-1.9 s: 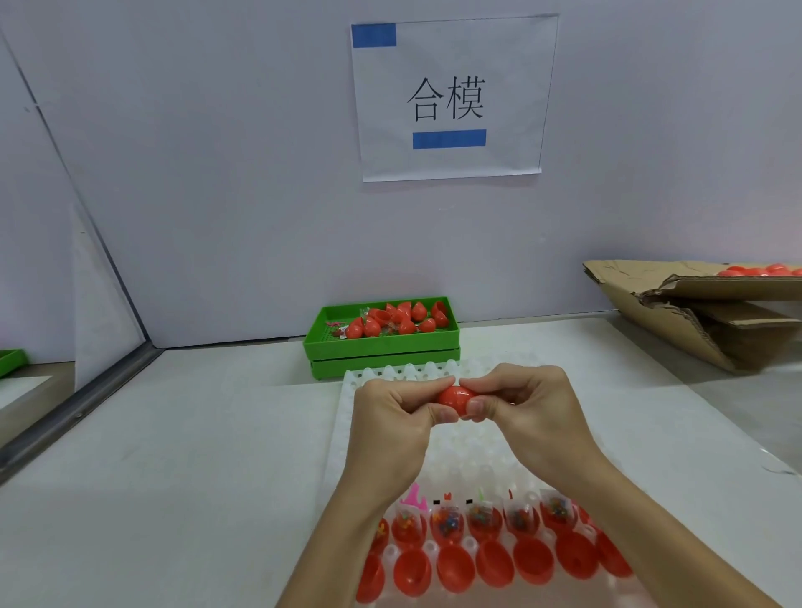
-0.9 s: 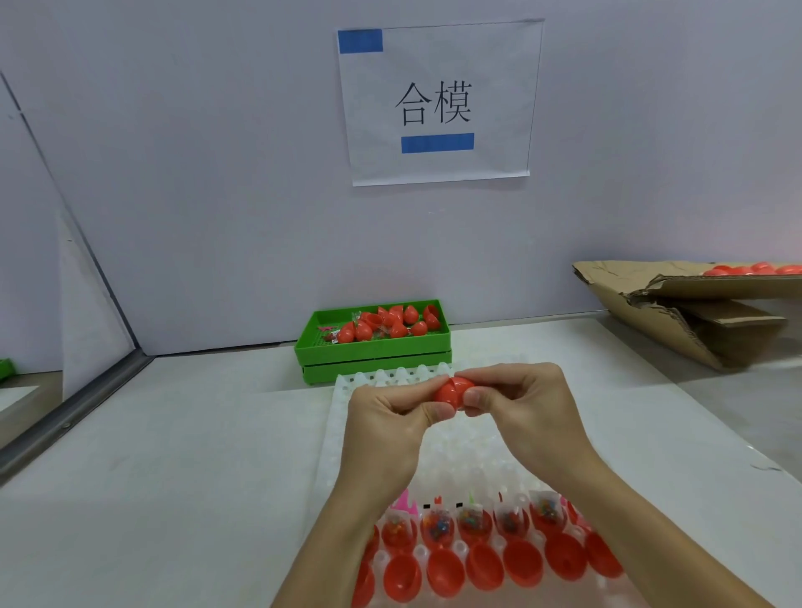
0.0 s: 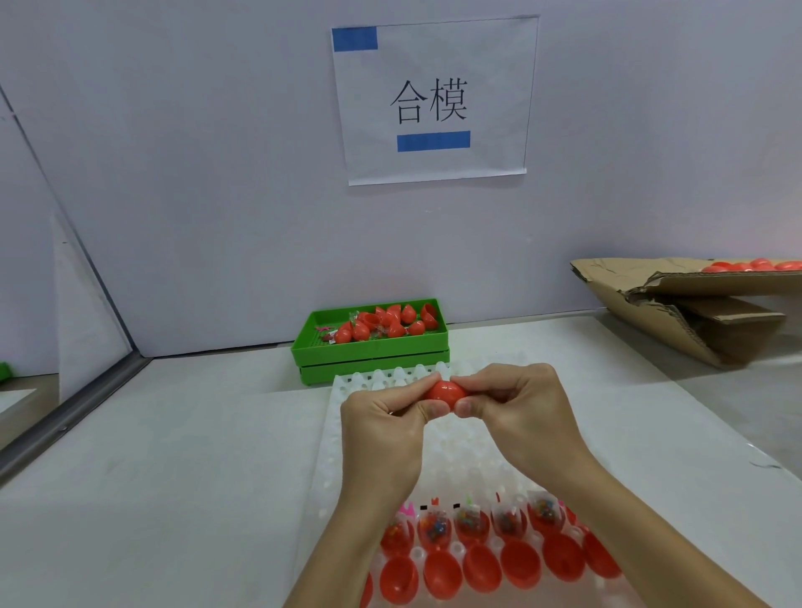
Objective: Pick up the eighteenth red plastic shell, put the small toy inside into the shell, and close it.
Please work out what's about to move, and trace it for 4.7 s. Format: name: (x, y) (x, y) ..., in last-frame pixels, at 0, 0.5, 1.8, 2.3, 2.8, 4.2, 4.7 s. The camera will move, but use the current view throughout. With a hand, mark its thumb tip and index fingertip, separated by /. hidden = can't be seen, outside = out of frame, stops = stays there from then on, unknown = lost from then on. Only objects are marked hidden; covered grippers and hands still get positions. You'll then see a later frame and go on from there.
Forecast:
red plastic egg shell: (446, 395) (448, 399) (430, 400) (424, 388) (426, 370) (462, 392) (465, 384)
left hand: (442, 399)/(445, 372) (444, 408)/(449, 381) (470, 416)/(452, 374) (457, 387)/(454, 378) (433, 366)/(438, 340) (467, 398)/(471, 366) (468, 402)/(474, 361)
right hand: (454, 404)/(446, 380) (461, 402)/(444, 382) (448, 393)/(441, 386) (456, 375)/(435, 377) (428, 383)/(423, 347) (442, 400)/(437, 406) (475, 358)/(430, 385)

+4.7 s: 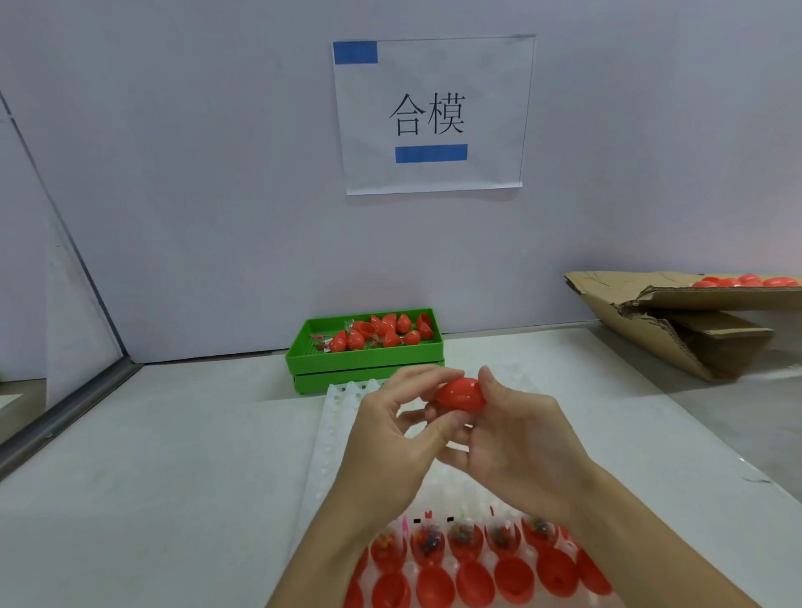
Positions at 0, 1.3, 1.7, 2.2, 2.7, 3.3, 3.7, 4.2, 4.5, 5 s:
red plastic egg shell: (460, 396) (441, 377) (438, 376) (430, 382) (415, 397) (424, 398) (488, 324) (598, 264) (617, 277) hidden
left hand: (463, 414)/(470, 373) (452, 394)/(427, 352) (445, 390)/(437, 357) (441, 396)/(429, 366) (436, 410)/(434, 374) (450, 414)/(435, 372) (455, 417)/(405, 346) (439, 404)/(408, 362) (410, 396)/(405, 382) (332, 421)/(340, 409)
right hand: (471, 370)/(425, 397) (454, 383)/(437, 364) (450, 387)/(425, 375) (443, 394)/(420, 392) (435, 404)/(422, 398) (433, 398)/(430, 386) (493, 319)/(482, 331) (592, 276)/(587, 288) (579, 293)/(559, 285) (545, 403)/(528, 392)

